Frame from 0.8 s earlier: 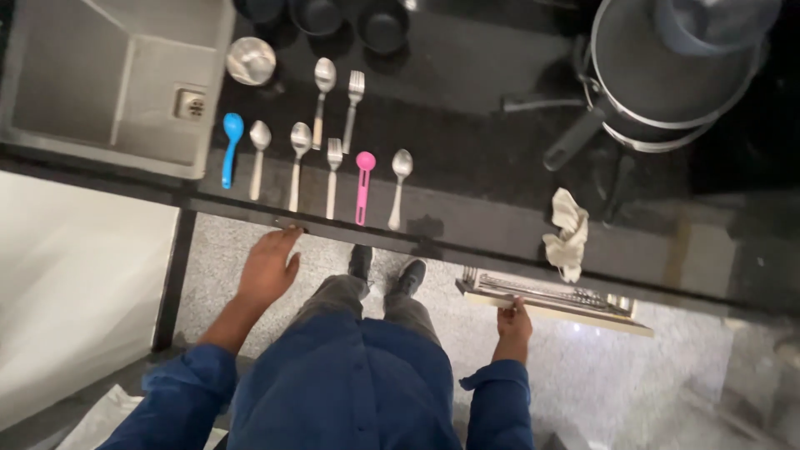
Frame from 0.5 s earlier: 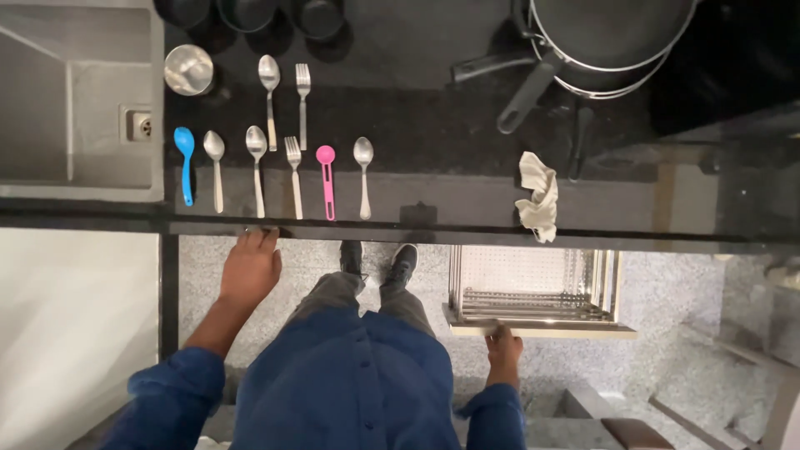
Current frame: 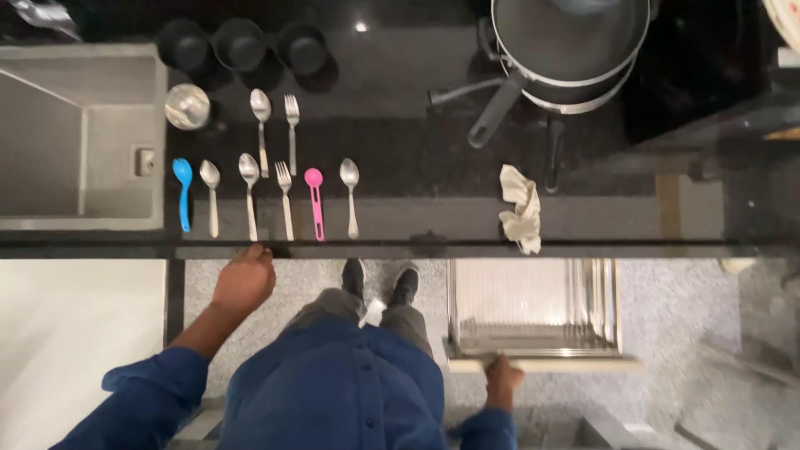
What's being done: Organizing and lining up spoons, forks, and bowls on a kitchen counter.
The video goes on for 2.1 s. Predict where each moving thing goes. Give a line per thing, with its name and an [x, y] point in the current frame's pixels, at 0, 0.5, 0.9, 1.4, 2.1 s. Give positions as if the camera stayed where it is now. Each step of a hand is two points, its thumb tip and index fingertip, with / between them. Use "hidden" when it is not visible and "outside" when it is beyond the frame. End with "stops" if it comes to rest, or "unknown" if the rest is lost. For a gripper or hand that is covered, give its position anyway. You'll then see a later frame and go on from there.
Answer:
left hand: [269, 266]/[266, 259] [274, 268]/[269, 252] [276, 271]/[272, 258] [309, 279]/[310, 276] [400, 290]/[409, 281]
right hand: [501, 350]/[500, 357] [510, 353]/[507, 360] [534, 341]/[550, 353] outside outside

